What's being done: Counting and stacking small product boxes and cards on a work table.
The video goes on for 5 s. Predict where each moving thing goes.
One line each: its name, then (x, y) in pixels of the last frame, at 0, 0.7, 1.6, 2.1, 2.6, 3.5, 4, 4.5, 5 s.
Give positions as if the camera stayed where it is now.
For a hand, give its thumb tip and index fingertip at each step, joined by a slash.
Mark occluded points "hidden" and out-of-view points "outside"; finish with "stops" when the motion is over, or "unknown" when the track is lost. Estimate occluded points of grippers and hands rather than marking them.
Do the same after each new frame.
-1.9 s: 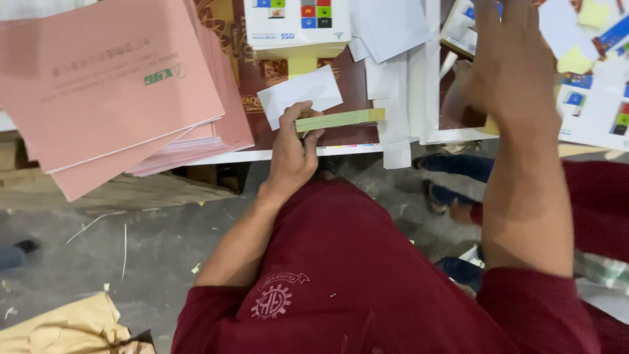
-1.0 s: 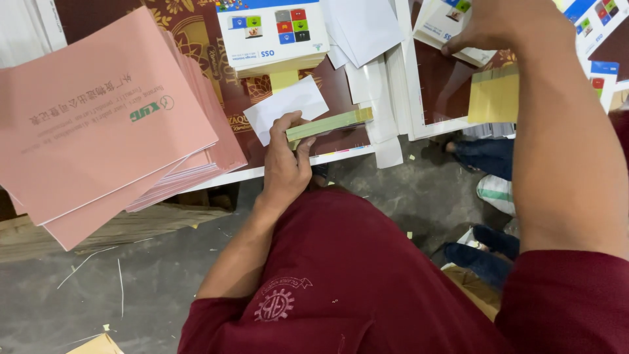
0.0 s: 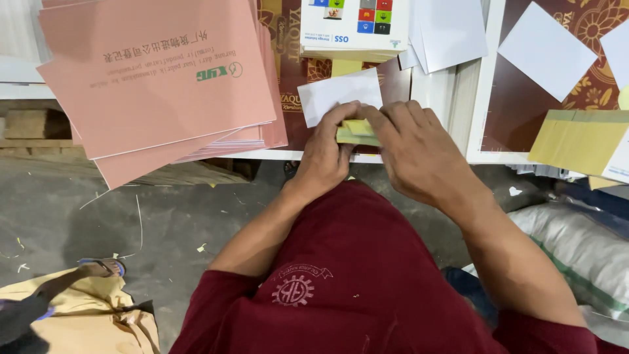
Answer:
stack of printed OSS cards: (358, 135) (360, 126) (361, 124) (365, 124) (367, 124) (370, 123) (366, 127) stops
left hand: (353, 141)/(351, 106) (354, 138)/(350, 111) (356, 137)/(348, 109) (356, 139)/(345, 101) (357, 140)/(346, 123) (354, 140)/(346, 123) (357, 142)/(348, 128) stops
right hand: (387, 141)/(369, 106) (389, 137)/(376, 114) (386, 135)/(373, 119) (389, 140)/(375, 126) (387, 146)/(376, 129) (389, 151)/(375, 135) (389, 136)/(380, 114) (385, 139)/(379, 121) (378, 126)/(383, 118)

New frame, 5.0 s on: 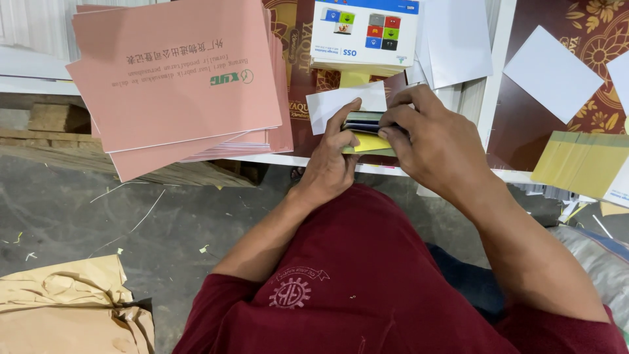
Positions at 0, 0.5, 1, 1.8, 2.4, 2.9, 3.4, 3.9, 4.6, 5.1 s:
stack of printed OSS cards: (369, 135) (371, 135) (374, 136) (375, 133) (389, 132) (385, 131) (379, 140) (385, 144) (374, 149) (391, 152)
loose white-backed cards: hidden hidden (372, 124) (375, 134) (540, 75) (572, 66) stops
left hand: (361, 149)/(352, 136) (358, 150)/(353, 138) (356, 152)/(353, 139) (358, 153)/(354, 137) (356, 149)/(352, 137) (358, 148)/(348, 131) (359, 147)/(351, 124) (359, 154)/(352, 132) (354, 152)/(346, 135) (374, 172)/(365, 143)
right hand: (383, 133)/(388, 125) (384, 130)/(388, 117) (381, 136)/(387, 113) (403, 144)/(407, 139) (597, 110)/(590, 92) (444, 166)/(453, 88) (396, 154)/(416, 117) (403, 158)/(442, 111) (401, 158)/(406, 142) (415, 150)/(415, 138)

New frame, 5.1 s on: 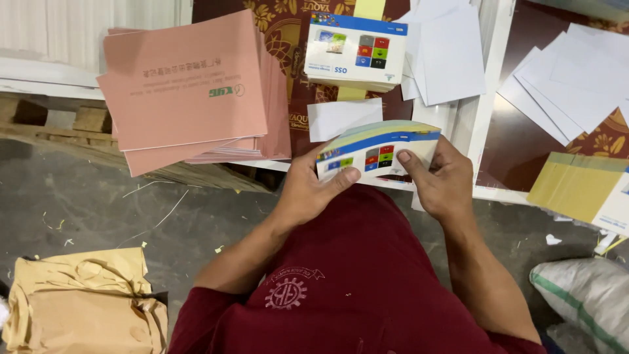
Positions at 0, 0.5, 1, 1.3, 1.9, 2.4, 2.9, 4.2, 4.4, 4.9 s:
stack of printed OSS cards: (377, 152) (373, 158) (371, 153) (365, 146) (357, 134) (360, 142) (358, 144) (352, 147) (352, 148) (351, 139)
left hand: (356, 171)/(352, 143) (342, 160)/(346, 150) (344, 155)/(342, 146) (342, 153)/(337, 137) (323, 118)/(326, 106) (325, 124)/(330, 111) (324, 123)/(331, 110) (319, 125)/(328, 114) (317, 125)/(327, 114) (317, 122)/(324, 111)
right hand: (401, 152)/(404, 140) (395, 162)/(399, 152) (397, 161)/(407, 150) (390, 152)/(396, 144) (437, 158)/(405, 125) (431, 171)/(408, 124) (419, 166)/(408, 126) (406, 163)/(394, 130) (407, 161)/(397, 131) (403, 167)/(392, 138)

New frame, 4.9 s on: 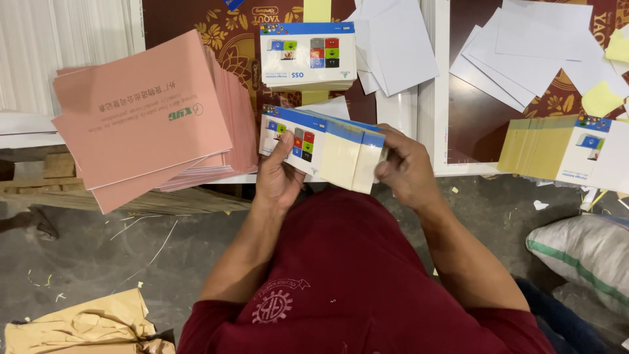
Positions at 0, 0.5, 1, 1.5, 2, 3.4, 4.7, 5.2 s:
right hand: (375, 166)/(362, 139) (370, 168)/(358, 140) (379, 180)/(360, 144) (370, 176)/(356, 150) (368, 177)/(354, 149) (371, 166)/(363, 137) (363, 171)/(356, 142) (362, 153)/(365, 120)

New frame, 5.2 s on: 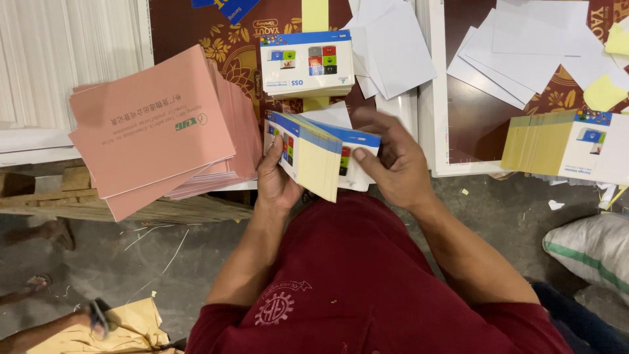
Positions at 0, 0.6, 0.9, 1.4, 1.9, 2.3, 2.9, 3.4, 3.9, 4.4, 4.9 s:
right hand: (356, 153)/(358, 120) (360, 168)/(355, 144) (359, 165)/(354, 145) (357, 166)/(353, 146) (359, 166)/(354, 147) (360, 162)/(354, 147) (366, 176)/(358, 143) (357, 173)/(355, 146) (357, 173)/(353, 145) (355, 175)/(354, 148) (348, 175)/(354, 148)

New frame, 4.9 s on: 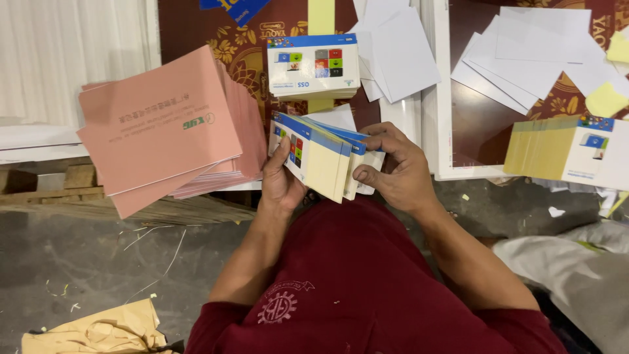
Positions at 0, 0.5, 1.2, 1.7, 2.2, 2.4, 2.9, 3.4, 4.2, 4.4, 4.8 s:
right hand: (353, 177)/(358, 151) (345, 181)/(354, 154) (344, 181)/(352, 154) (347, 181)/(354, 155) (349, 175)/(356, 158) (360, 160)/(370, 119) (358, 173)/(359, 150) (359, 175)/(356, 155) stops

